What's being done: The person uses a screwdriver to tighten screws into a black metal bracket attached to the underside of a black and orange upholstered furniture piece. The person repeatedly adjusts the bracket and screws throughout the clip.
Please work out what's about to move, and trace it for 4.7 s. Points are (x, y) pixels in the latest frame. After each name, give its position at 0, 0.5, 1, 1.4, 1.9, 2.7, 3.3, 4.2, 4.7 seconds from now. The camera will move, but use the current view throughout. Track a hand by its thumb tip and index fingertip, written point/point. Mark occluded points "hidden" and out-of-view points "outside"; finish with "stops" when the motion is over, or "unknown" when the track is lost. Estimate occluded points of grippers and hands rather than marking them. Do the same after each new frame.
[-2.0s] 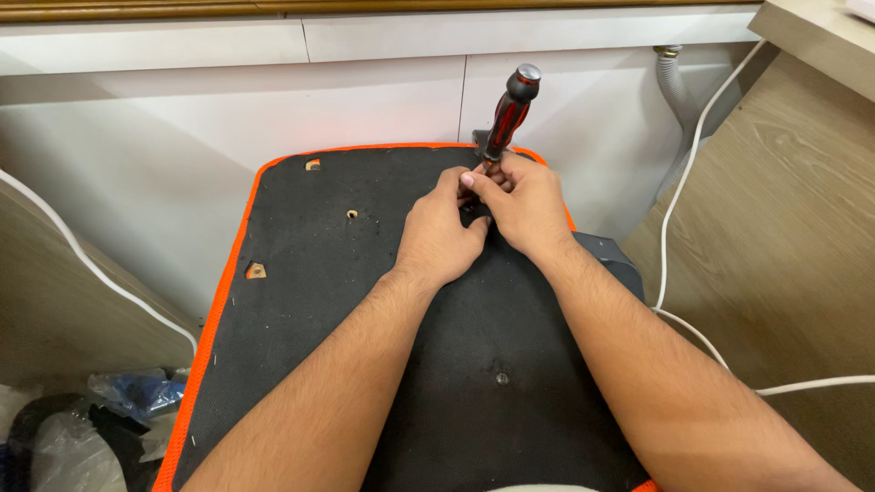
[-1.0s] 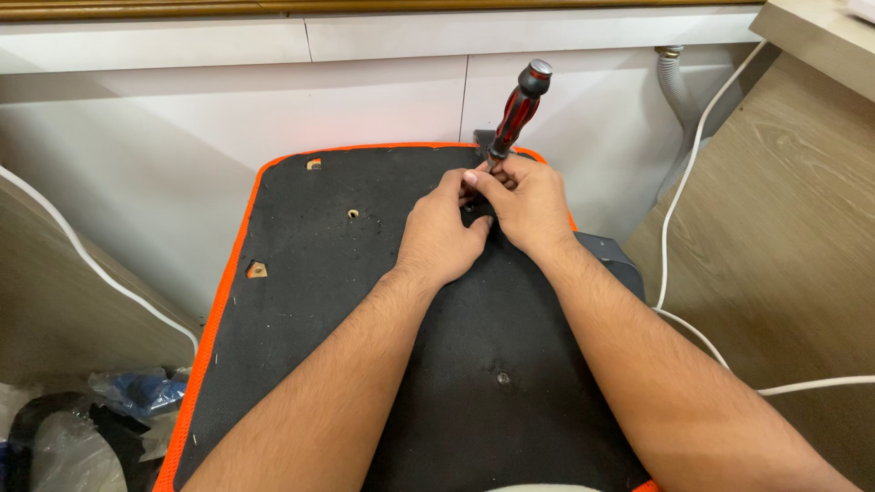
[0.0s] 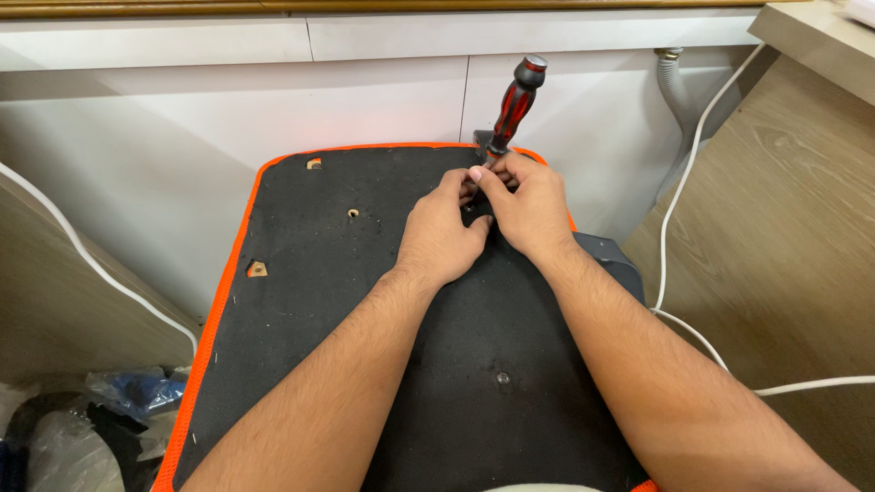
red and black screwdriver: (511, 115) (516, 119) (512, 116) (509, 122) (570, 142) (558, 157) (556, 130) (544, 133) (561, 131)
left hand: (486, 220)/(469, 177) (486, 220)/(470, 176) (486, 221)/(472, 177) (484, 220)/(472, 176) (471, 217)/(454, 195) (475, 223)/(464, 201) stops
right hand: (478, 173)/(485, 180) (480, 173)/(479, 172) (476, 173)/(483, 182) (473, 173)/(480, 181) (509, 151)/(505, 160) (501, 159)/(504, 159) (503, 156)/(507, 159) (494, 162)/(500, 164) (506, 154)/(511, 156)

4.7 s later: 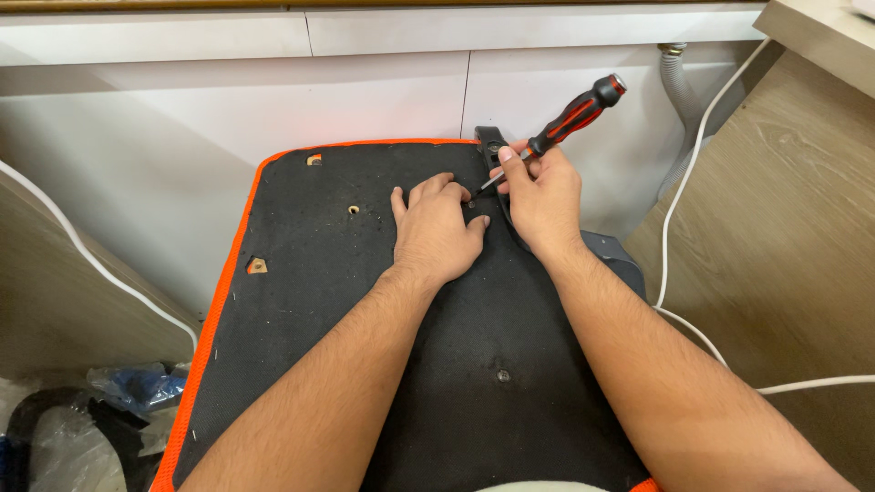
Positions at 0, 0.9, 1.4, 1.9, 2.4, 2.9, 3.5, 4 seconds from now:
red and black screwdriver: (561, 128) (604, 117) (598, 108) (608, 125) (566, 130) (583, 127) stops
left hand: (482, 225)/(465, 201) (471, 208)/(458, 211) (467, 203)/(453, 210) (467, 200)/(444, 192) (478, 205)/(466, 193) (561, 216)/(563, 211) (558, 216)/(557, 219) (558, 216)/(558, 217)
right hand: (505, 152)/(510, 154) (549, 146)/(554, 129) (581, 117)/(577, 117) (627, 118)/(584, 139) (589, 95)/(559, 108) (624, 79)/(569, 98) (621, 84)/(568, 106) (630, 76)/(562, 114)

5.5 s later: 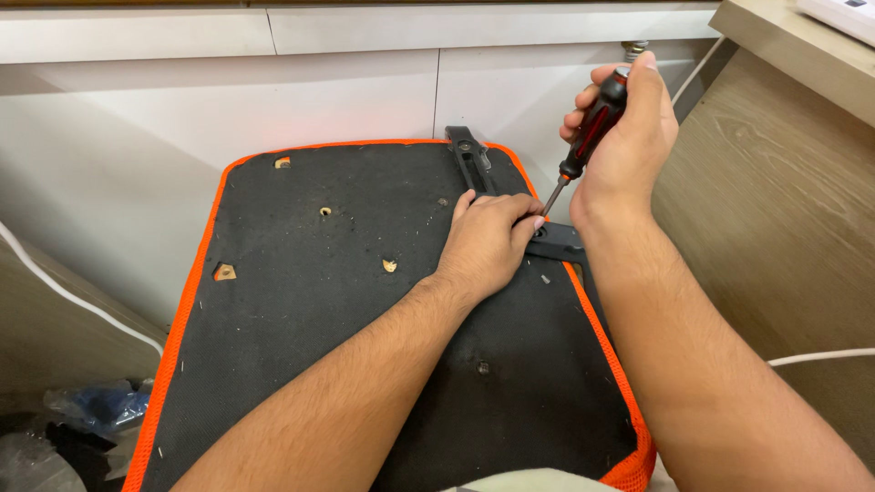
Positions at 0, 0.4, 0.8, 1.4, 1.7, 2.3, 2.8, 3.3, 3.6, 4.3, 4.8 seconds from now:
right hand: (653, 64)/(604, 86) (646, 53)/(589, 87) (667, 44)/(590, 98) (666, 65)/(587, 89) (635, 63)/(603, 81) (632, 60)/(607, 83) (626, 64)/(596, 86) (639, 66)/(598, 86) (655, 60)/(588, 91) (648, 58)/(581, 81) (648, 62)/(598, 75)

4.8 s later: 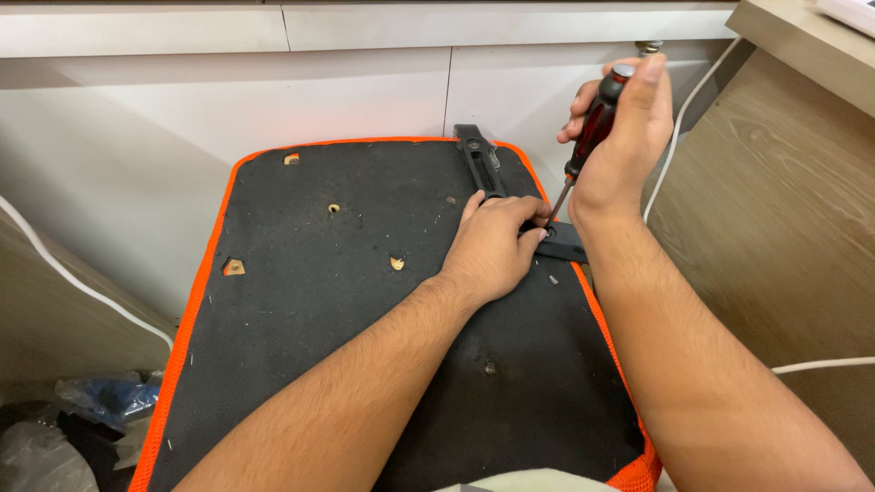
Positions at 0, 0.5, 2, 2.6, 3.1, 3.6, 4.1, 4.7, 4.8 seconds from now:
red and black screwdriver: (593, 130) (593, 135) (600, 118) (599, 121) (610, 120) (602, 119) (617, 122) (600, 115) (601, 117)
right hand: (663, 64)/(611, 77) (653, 63)/(619, 76) (618, 104)/(599, 114) (585, 136)/(571, 147) (597, 136)/(581, 145) stops

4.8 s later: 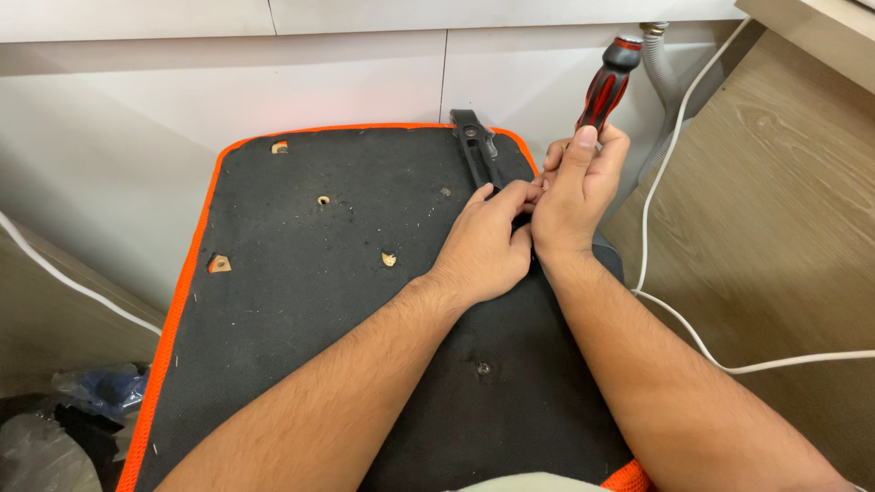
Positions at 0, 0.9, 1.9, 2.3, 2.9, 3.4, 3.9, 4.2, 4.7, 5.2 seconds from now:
red and black screwdriver: (599, 105) (599, 106) (588, 102) (577, 100) (573, 101) (562, 98) (571, 98) (589, 97) (580, 97) (575, 97)
left hand: (526, 226)/(546, 197) (528, 233)/(549, 226) (530, 235)/(542, 211) (527, 237)/(538, 220) stops
right hand: (590, 131)/(575, 135) (580, 127)/(566, 134) (568, 124)/(564, 131) (564, 124)/(563, 132) (586, 122)/(554, 129) (560, 125)/(556, 131) (561, 124)/(559, 132) (575, 122)/(569, 132) (593, 121)/(554, 132) (561, 126)/(560, 133)

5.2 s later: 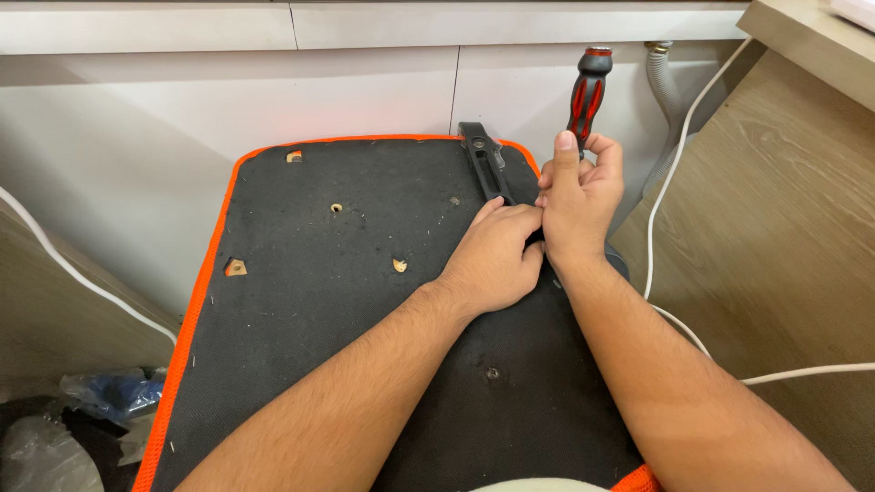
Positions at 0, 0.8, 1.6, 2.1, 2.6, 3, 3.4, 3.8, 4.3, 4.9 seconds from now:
right hand: (569, 138)/(568, 145) (578, 135)/(565, 147) (588, 134)/(558, 148) (587, 133)/(563, 144) (575, 137)/(573, 145) (567, 137)/(567, 143) (563, 138)/(571, 145) (573, 136)/(571, 143) (574, 135)/(560, 148) (563, 138)/(566, 143)

